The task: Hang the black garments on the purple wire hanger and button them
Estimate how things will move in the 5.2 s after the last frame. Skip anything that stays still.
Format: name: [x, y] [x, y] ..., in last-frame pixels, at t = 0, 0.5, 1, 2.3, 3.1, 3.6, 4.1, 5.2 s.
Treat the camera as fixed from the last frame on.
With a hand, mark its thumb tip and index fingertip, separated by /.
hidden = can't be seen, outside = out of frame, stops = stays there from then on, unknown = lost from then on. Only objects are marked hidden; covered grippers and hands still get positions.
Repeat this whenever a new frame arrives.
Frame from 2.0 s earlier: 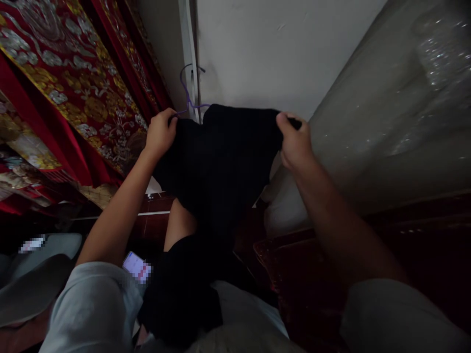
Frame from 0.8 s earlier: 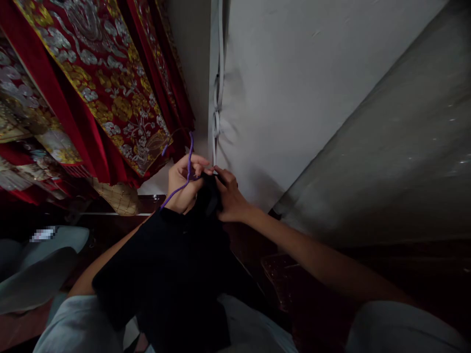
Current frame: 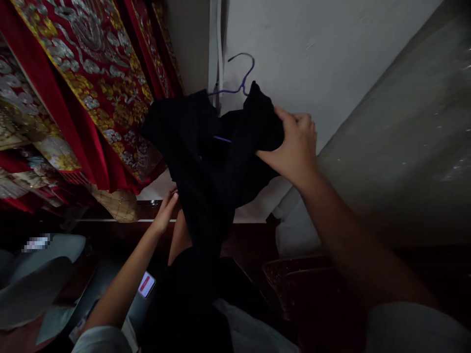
black garment: [210, 162] [209, 185] [206, 184] [225, 178] [230, 168] [227, 185] [218, 181] [239, 226]
purple wire hanger: [240, 91] [230, 119] stops
left hand: [177, 192]/[181, 187] [189, 216]/[182, 212] [184, 220]/[164, 213] [232, 233]/[235, 227] [245, 194]/[248, 174] [251, 139]/[250, 140] [162, 169]/[173, 178] [217, 225]/[213, 219]
right hand: [252, 149]/[271, 111] [251, 173]/[254, 155] [233, 215]/[238, 223] [240, 219]/[237, 219] [258, 129]/[253, 132] [240, 150]/[248, 156] [237, 189]/[243, 194] [237, 181]/[253, 183]

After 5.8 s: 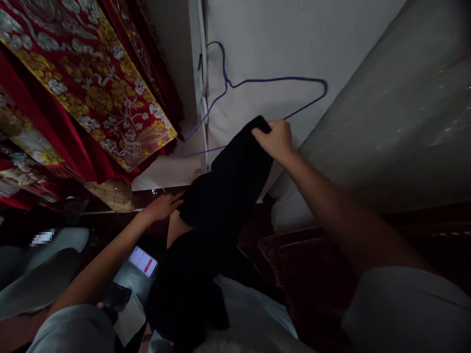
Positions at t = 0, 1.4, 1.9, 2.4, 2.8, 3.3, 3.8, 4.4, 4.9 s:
black garment: [228, 191] [233, 165] [222, 163] [221, 162] [224, 160] [226, 158] [239, 164] [175, 209] [203, 161]
purple wire hanger: [230, 96] [210, 93] [207, 97] [206, 98] [207, 96] [208, 92] [237, 70] [145, 163] [181, 76]
left hand: [183, 201]/[185, 205] [167, 114]/[170, 125] [173, 111]/[173, 121] [170, 124]/[174, 120] [170, 126]/[175, 122] [177, 118]/[177, 127] [198, 84]/[196, 89] [148, 167]/[154, 170] [170, 164]/[175, 153]

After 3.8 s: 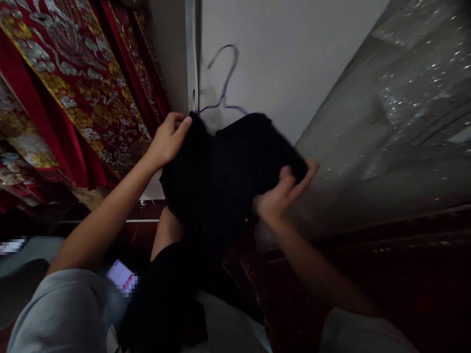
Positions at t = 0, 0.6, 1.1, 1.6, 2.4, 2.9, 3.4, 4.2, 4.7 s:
black garment: [221, 181] [162, 218] [190, 176] [207, 179] [203, 177] [202, 174] stops
purple wire hanger: [222, 106] [138, 173] [177, 105] [200, 122] [195, 129] stops
left hand: [190, 114]/[189, 117] [141, 177]/[146, 180] [161, 176]/[166, 167] [202, 220]/[193, 226] [199, 230]/[199, 230] [204, 230]/[206, 225] [209, 230]/[210, 232] [206, 229]/[207, 230] [205, 229]/[206, 230]

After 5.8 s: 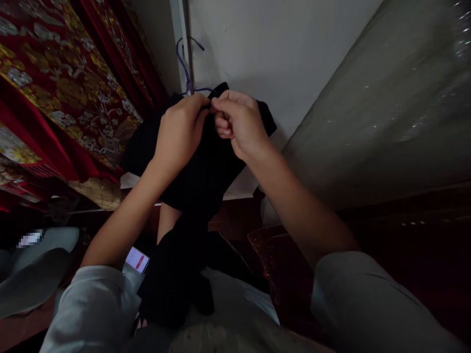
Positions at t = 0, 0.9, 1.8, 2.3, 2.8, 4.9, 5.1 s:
black garment: [205, 162] [205, 172] [195, 207] [194, 179] [208, 177] [186, 179] [176, 190]
purple wire hanger: [188, 88] [188, 88] [188, 88] [188, 88] [198, 99] [137, 111] [134, 128]
left hand: [202, 111]/[209, 107] [152, 173]/[149, 179] [194, 168]/[203, 169] [168, 199]/[167, 200] [158, 170]/[160, 161] [148, 109]/[145, 106] [149, 119]/[154, 119]
right hand: [206, 100]/[219, 113] [201, 173]/[206, 177] [195, 188]/[196, 183] [195, 141]/[189, 127] [228, 139]/[236, 136] unknown

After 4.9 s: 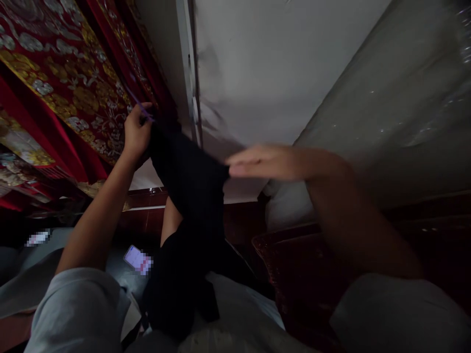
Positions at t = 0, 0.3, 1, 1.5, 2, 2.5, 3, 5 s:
black garment: [191, 181] [181, 192] [206, 146] [196, 152] [205, 154] [208, 154] [208, 158] [227, 199]
purple wire hanger: [146, 115] [143, 131] [229, 71] [196, 92] [202, 103] stops
left hand: [156, 113]/[153, 110] [157, 123]/[161, 123] [143, 144]/[160, 145] [197, 178]/[197, 162] [217, 205]/[215, 205] [214, 210]/[216, 206] [214, 210]/[215, 212] unknown

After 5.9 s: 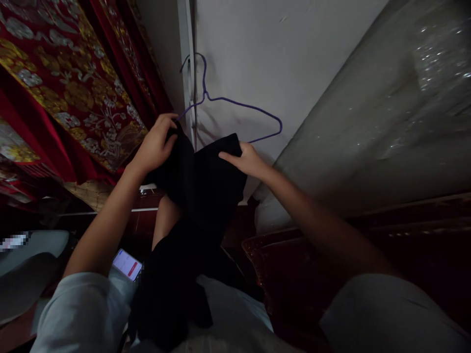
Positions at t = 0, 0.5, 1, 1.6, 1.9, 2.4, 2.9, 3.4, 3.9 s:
black garment: [202, 181] [221, 168] [213, 164] [184, 204] [170, 209] [193, 143] [198, 164] [188, 159] [195, 161]
purple wire hanger: [208, 106] [198, 98] [200, 102] [148, 152] [146, 163] [187, 73] [188, 103] stops
left hand: [178, 135]/[179, 131] [171, 120]/[173, 122] [157, 128]/[156, 131] [154, 129]/[171, 136] [156, 169]/[156, 175] [179, 177]/[186, 164] [199, 195]/[195, 192] [196, 200]/[186, 187] [196, 204]/[184, 187]

